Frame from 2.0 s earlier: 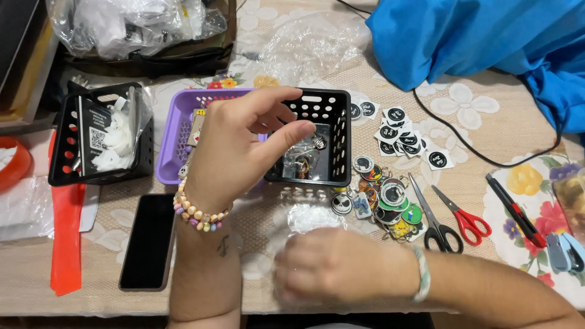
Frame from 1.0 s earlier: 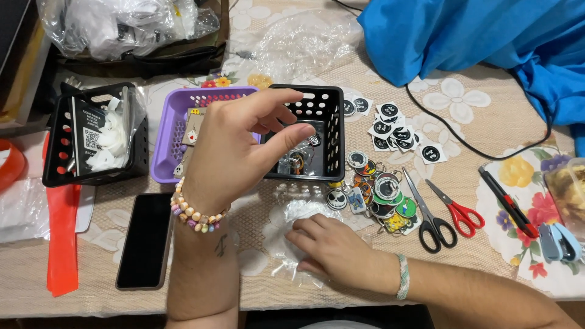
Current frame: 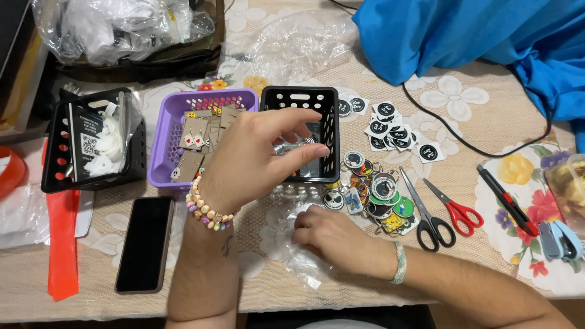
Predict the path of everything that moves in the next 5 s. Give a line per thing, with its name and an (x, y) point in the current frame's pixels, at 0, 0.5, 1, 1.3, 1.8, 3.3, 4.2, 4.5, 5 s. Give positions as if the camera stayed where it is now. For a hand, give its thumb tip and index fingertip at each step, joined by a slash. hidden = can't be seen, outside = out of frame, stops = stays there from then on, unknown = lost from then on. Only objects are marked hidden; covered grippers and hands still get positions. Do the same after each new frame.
round black and white keychain: (353, 160) (353, 160) (353, 160) (353, 160) (355, 161) (400, 180) (377, 165) (369, 180) (344, 163)
small clear plastic bag: (302, 228) (317, 195) (324, 170) (316, 155) (318, 149) (366, 152) (376, 166) (371, 174) (352, 153)
left hand: (327, 150)/(321, 122) (333, 172)/(333, 135) (335, 148)/(338, 145) (330, 135)/(335, 137) (326, 128)/(330, 121) (346, 158)/(351, 153) (370, 159)/(371, 146) (373, 157)/(376, 145) (359, 135)/(362, 126)
right hand: (296, 244)/(297, 244) (329, 197)/(324, 192) (341, 198)/(339, 196) (321, 225)/(311, 220) (357, 166)/(359, 162) (442, 195)/(440, 175) (396, 158)/(394, 146) (380, 155)/(392, 150) (392, 154)/(382, 128)

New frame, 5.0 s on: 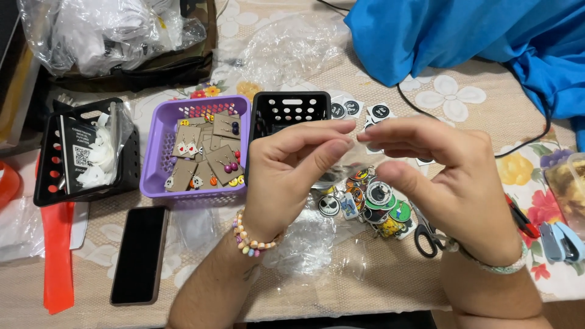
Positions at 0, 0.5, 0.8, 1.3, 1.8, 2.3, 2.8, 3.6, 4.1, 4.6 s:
round black and white keychain: (333, 174) (345, 172) (324, 172) (320, 170) (345, 165) (345, 165) (341, 164) (344, 159) (323, 172) (278, 178)
small clear plastic bag: (338, 164) (345, 156) (332, 158) (326, 157) (341, 150) (347, 150) (343, 151) (344, 155) (323, 162) (279, 173)
left hand: (345, 146)/(348, 137) (326, 133)/(331, 128) (324, 132)/(329, 127) (319, 130)/(324, 125) (315, 136)/(307, 95) (343, 152)/(338, 126) (338, 143)/(334, 129) (335, 140)/(329, 140) (332, 148)/(326, 131) (273, 128)/(264, 100)
right hand: (377, 167)/(369, 138) (380, 149)/(413, 138) (365, 163)/(424, 118) (353, 160)/(360, 152) (369, 142)/(376, 137) (359, 155)/(371, 136) (357, 151)/(361, 134) (364, 141)/(368, 135) (336, 161)/(340, 154) (281, 165)/(283, 164)

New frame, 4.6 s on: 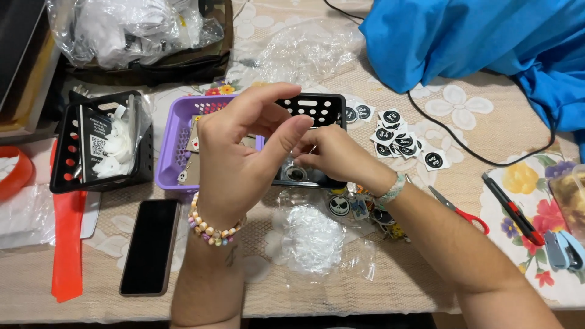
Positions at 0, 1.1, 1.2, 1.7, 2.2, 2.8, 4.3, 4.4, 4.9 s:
round black and white keychain: (296, 174) (310, 164) (310, 164) hidden hidden hidden hidden hidden hidden
small clear plastic bag: (297, 168) (312, 162) (312, 162) hidden hidden hidden hidden hidden hidden
round red, orange and black keychain: (374, 171) (374, 171) (374, 171) (374, 171) (374, 171) (368, 173) (405, 179) (409, 174) (413, 183)
small clear plastic bag: hidden hidden hidden (330, 195) (357, 150) (341, 135) (383, 153) (385, 152) (397, 159)
left hand: (308, 120)/(300, 93) (320, 121)/(314, 100) (319, 121)/(313, 101) (352, 166)/(346, 130) (338, 143)/(339, 144) (339, 126)/(336, 111) (371, 153)/(363, 148) (373, 159)/(367, 151) (383, 166)/(375, 156)
right hand: (295, 162)/(297, 162) (312, 304)/(306, 294) (316, 288)/(311, 281) (353, 190)/(350, 178) (388, 151)/(403, 130) (374, 174)/(378, 164) (433, 203)/(423, 176) (430, 184)/(423, 169) (424, 201)/(421, 185)

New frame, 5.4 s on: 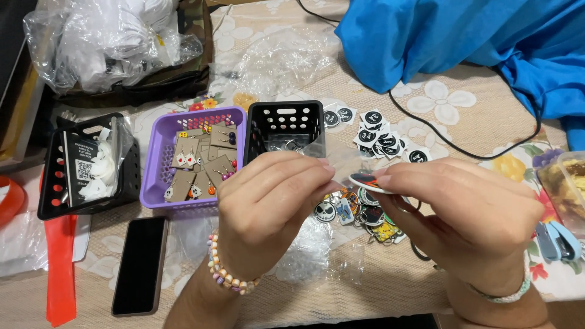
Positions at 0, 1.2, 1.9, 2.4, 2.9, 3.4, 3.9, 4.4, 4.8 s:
round red, orange and black keychain: (371, 182) (335, 181) (333, 178) (316, 194) (343, 183) (347, 182) (326, 178) (310, 175) (299, 173)
small clear plastic bag: (349, 170) (339, 176) (335, 170) (324, 185) (342, 174) (345, 169) (320, 129) (320, 126) (301, 164)
left hand: (335, 181)/(331, 172) (334, 167)/(338, 166) (316, 155)/(323, 155) (317, 149)/(321, 140) (323, 160)/(317, 130) (318, 162)/(324, 148) (320, 154)/(322, 140) (320, 150)/(328, 137) (304, 153)/(299, 153)
right hand: (373, 188)/(378, 184) (349, 202)/(342, 171) (360, 174)/(360, 148) (338, 206)/(346, 155) (366, 162)/(383, 135) (379, 147)/(383, 147) (326, 177)/(328, 134) (330, 156)/(329, 124) (309, 158)/(307, 151)

